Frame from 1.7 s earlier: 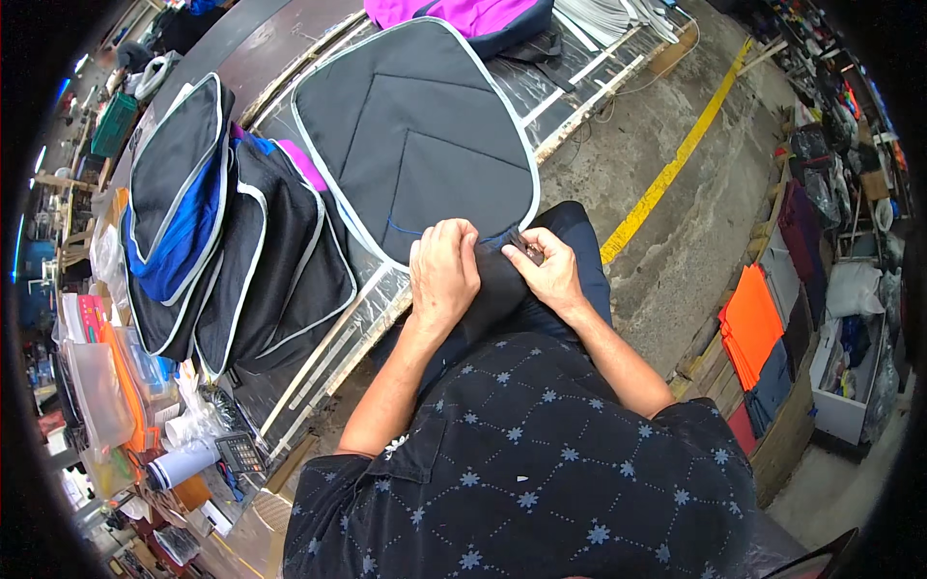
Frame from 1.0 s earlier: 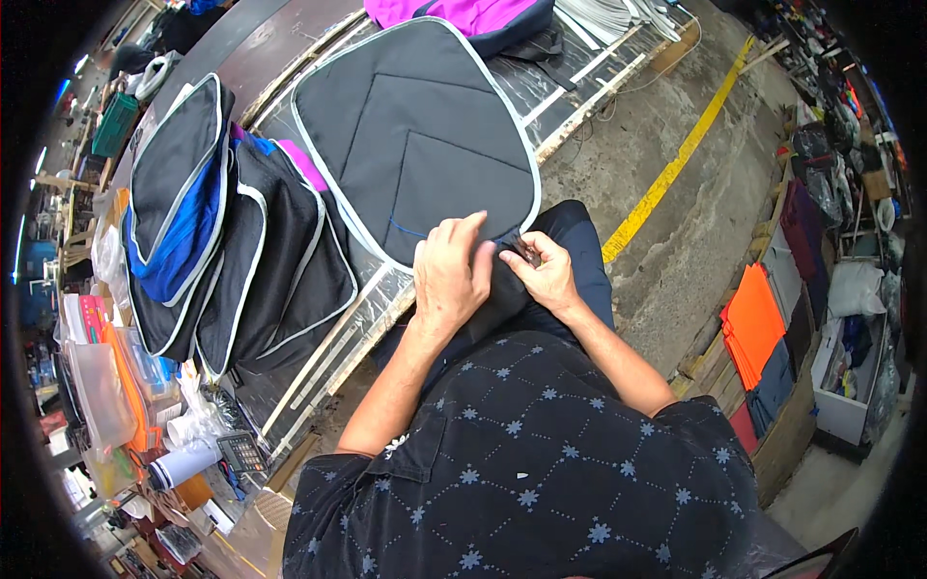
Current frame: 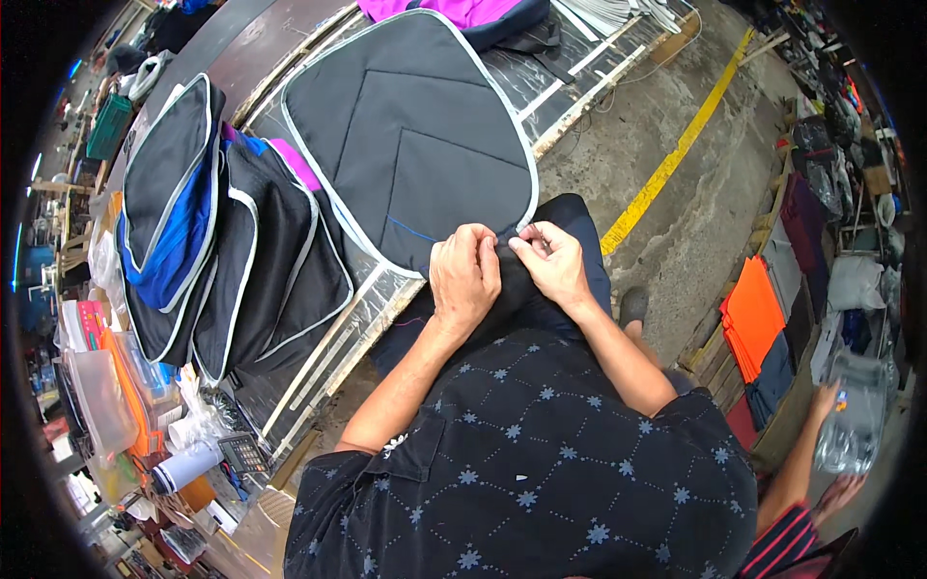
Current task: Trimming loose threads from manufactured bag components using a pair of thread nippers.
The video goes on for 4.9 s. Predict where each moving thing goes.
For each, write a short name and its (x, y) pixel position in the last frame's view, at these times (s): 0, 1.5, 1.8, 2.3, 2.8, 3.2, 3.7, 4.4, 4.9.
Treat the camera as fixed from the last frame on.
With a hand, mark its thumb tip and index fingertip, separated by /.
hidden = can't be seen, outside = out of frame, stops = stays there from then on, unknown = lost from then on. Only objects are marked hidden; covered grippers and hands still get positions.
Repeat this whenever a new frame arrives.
thread nippers: (537, 245) (525, 248) (527, 249) (525, 252) (519, 251) (522, 252) (540, 252) (535, 254) (519, 263)
left hand: (488, 239)/(487, 236) (486, 236)/(487, 233) (489, 237)/(489, 234) (485, 233)/(486, 231) (496, 246)/(496, 244) (493, 246)/(495, 245) (477, 244)/(475, 228) (486, 255)/(482, 256) (484, 253)/(481, 253)
right hand: (510, 241)/(523, 240) (517, 245)/(527, 239) (517, 249)/(529, 243) (512, 251)/(524, 241) (508, 248)/(522, 242) (509, 249)/(523, 243) (510, 262)/(526, 256) stops

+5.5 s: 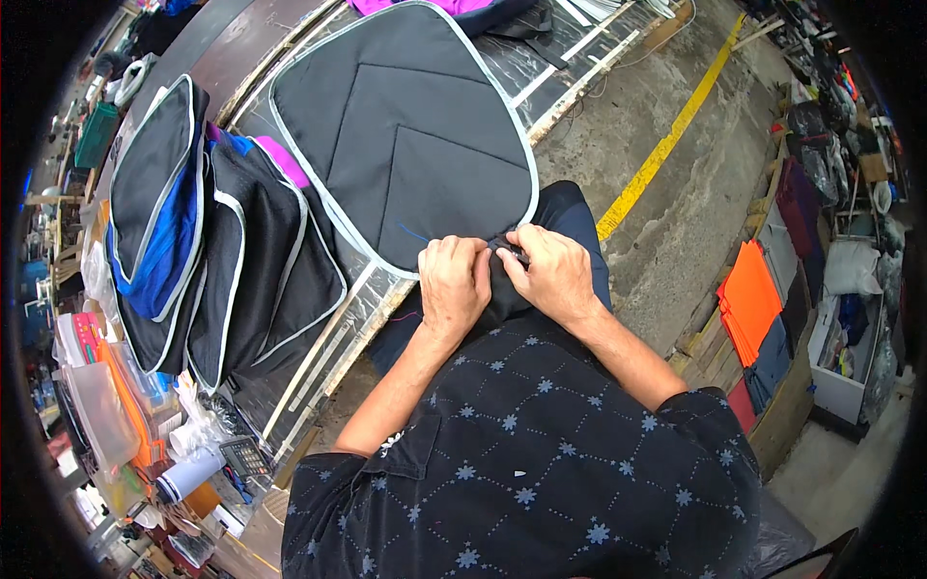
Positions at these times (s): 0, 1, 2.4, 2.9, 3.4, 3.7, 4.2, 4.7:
thread nippers: (513, 252) hidden (473, 271) (484, 234) (480, 251) stops
left hand: (483, 250)/(480, 246) (484, 253)/(482, 251) (433, 247)/(441, 238) (436, 258)/(428, 248) (439, 255)/(437, 249) stops
right hand: (503, 252)/(515, 239) (502, 255)/(517, 255) (476, 254)/(470, 252) (462, 251)/(469, 223) (468, 254)/(477, 244) (469, 257)/(478, 247) stops

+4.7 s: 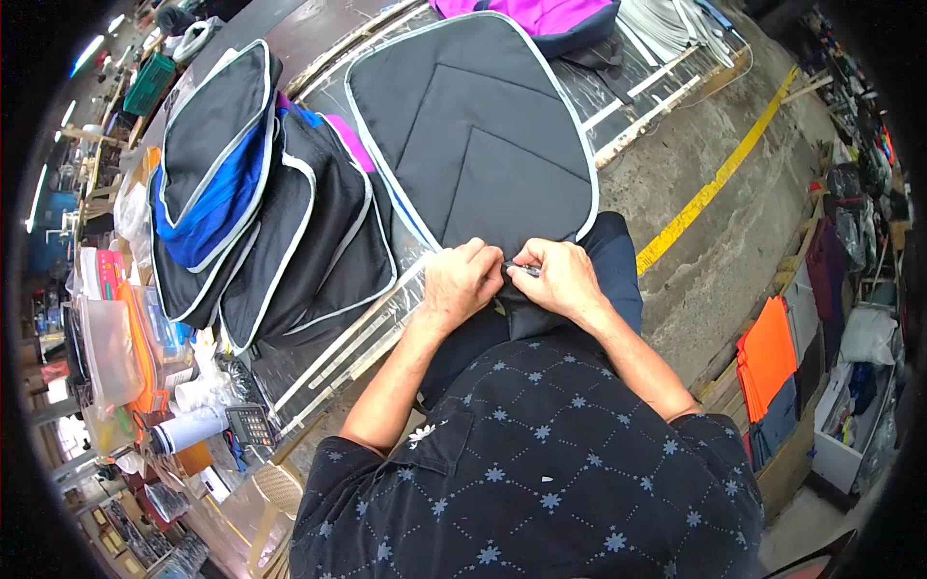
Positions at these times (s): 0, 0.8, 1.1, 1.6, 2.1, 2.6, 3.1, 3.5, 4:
black quilted bag with grey binding: (475, 145) (474, 150) (477, 146) (466, 150) (564, 51) (501, 109) (492, 137) stops
thread nippers: (526, 269) (604, 251) (592, 254) (578, 69) (757, 102) (692, 161) (630, 215) (588, 249) (609, 253)
left hand: (495, 266)/(495, 259) (439, 276)/(436, 242) (453, 270)/(455, 239) (498, 291)/(515, 266) (388, 178)/(404, 160) (414, 142)/(413, 144) (476, 210)/(482, 223) (490, 239)/(488, 238) (470, 240)/(465, 231)
right hand: (513, 271)/(524, 261) (567, 253)/(602, 259) (559, 251)/(588, 254) (555, 61)/(572, 81) (728, 64)/(716, 64) (600, 247)/(595, 269) (556, 221)/(567, 241) (568, 242)/(560, 252) (578, 235)/(578, 241)

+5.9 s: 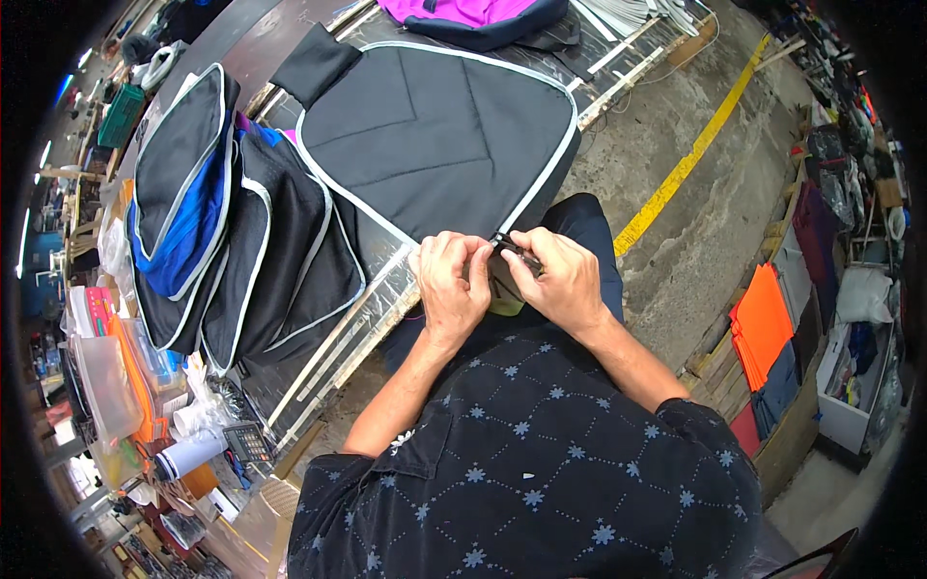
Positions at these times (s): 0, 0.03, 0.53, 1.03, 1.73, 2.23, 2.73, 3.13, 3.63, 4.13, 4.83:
black quilted bag with grey binding: (437, 142) (437, 142) (438, 142) (437, 139) (419, 151) (431, 154) (446, 165) (449, 170) (458, 179) (465, 176) (476, 140)
thread nippers: (520, 253) (520, 253) (510, 252) (582, 172) (559, 182) (566, 214) hidden hidden hidden hidden hidden
left hand: (485, 248)/(479, 249) (485, 248)/(479, 250) (485, 250)/(479, 250) (483, 257)/(485, 242) (497, 200)/(486, 177) (506, 260)/(491, 255) (529, 294)/(539, 238) (512, 278)/(511, 232) (347, 220)/(350, 202) (364, 211)/(347, 188) (357, 185)/(348, 176)
right hand: (508, 254)/(518, 240) (508, 254)/(518, 241) (508, 254)/(518, 250) (548, 168)/(566, 150) (536, 179)/(539, 194) (543, 208)/(546, 224) (572, 171)/(563, 180) (541, 132)/(538, 141) (564, 161)/(556, 163) (573, 172)/(567, 175) (605, 95)/(614, 84)

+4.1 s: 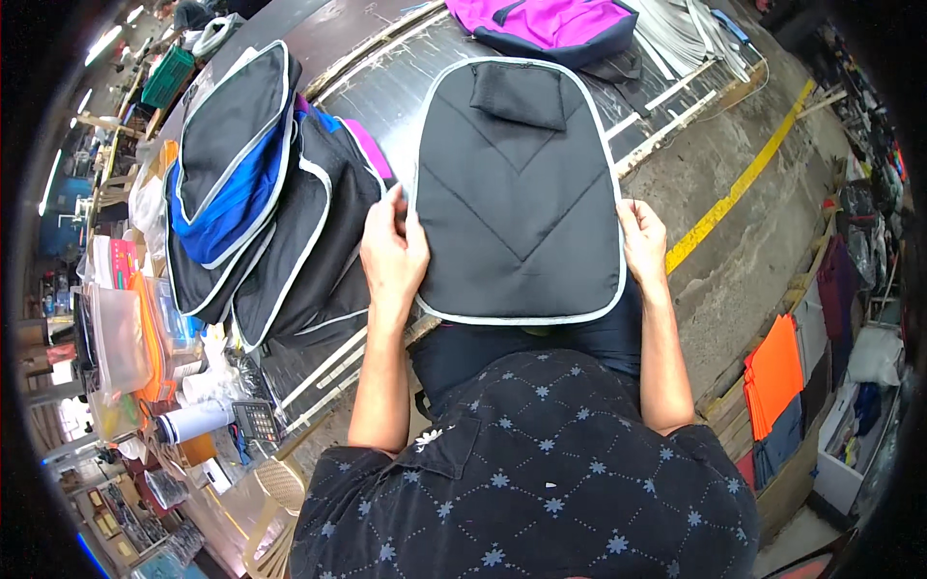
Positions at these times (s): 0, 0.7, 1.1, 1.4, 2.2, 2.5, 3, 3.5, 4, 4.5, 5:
black quilted bag with grey binding: (517, 194) (535, 161) (511, 154) (514, 155) (533, 146) stops
thread nippers: hidden hidden hidden (561, 266) (622, 254) (618, 249) (594, 252) (589, 251) (587, 255) (590, 260) (593, 259)
left hand: (413, 213)/(398, 188) (411, 187)/(403, 176) (435, 211)/(431, 193) (465, 220)/(463, 202) (529, 227)/(525, 221) (527, 227)/(523, 227) (551, 257)/(546, 256) (553, 263)/(552, 258) (553, 264)/(552, 259) (505, 223)/(502, 216) (511, 219)/(510, 218)
right hand: (618, 202)/(611, 205) (661, 134)/(670, 125) (544, 216)/(555, 197) (551, 262)/(558, 248) (618, 246)/(617, 236) (609, 248)/(615, 236) (582, 254)/(596, 238) (574, 246)/(589, 236) (572, 247)/(585, 243) (572, 254)/(586, 228) (577, 253)/(590, 234)

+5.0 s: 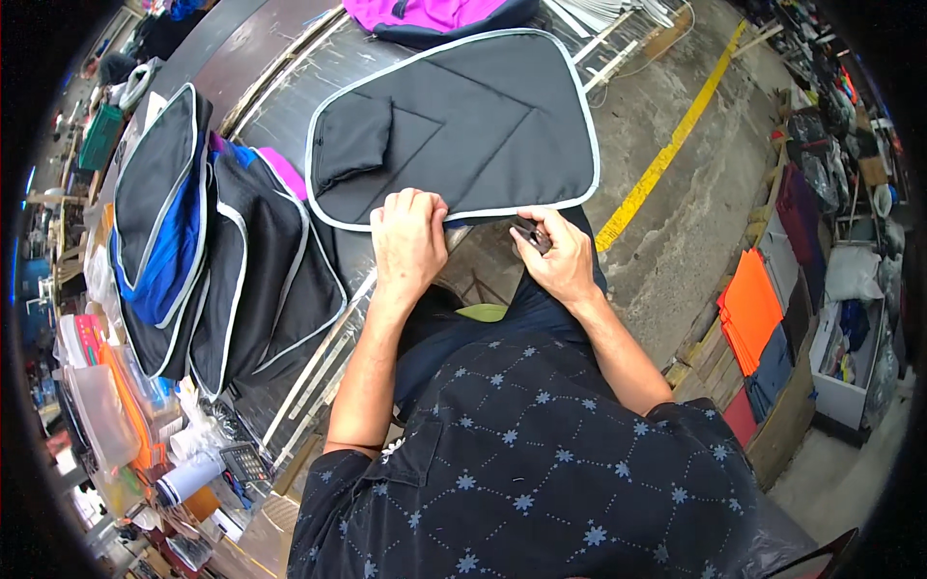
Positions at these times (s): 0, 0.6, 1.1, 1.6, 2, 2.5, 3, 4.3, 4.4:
black quilted bag with grey binding: (456, 132) (455, 129) (453, 129) (452, 128) (450, 130) (449, 133) (440, 136) (424, 142) (424, 148)
thread nippers: (533, 234) (486, 223) (473, 213) (474, 211) (477, 212) (480, 215) (527, 197) (554, 174) (542, 190)
left hand: (441, 211)/(439, 210) (435, 208)/(434, 208) (431, 203)/(433, 207) (432, 202)/(434, 206) (433, 202)/(436, 205) (405, 191)/(416, 198) (156, 375)/(195, 398) (509, 198)/(512, 185) (505, 202)/(503, 188)
right hand: (516, 232)/(525, 211) (474, 227)/(483, 208) (463, 219)/(479, 210) (463, 217)/(480, 207) (464, 216)/(482, 208) (463, 220)/(481, 212) (500, 207)/(519, 190) (529, 171)/(525, 179) (519, 188)/(515, 197)

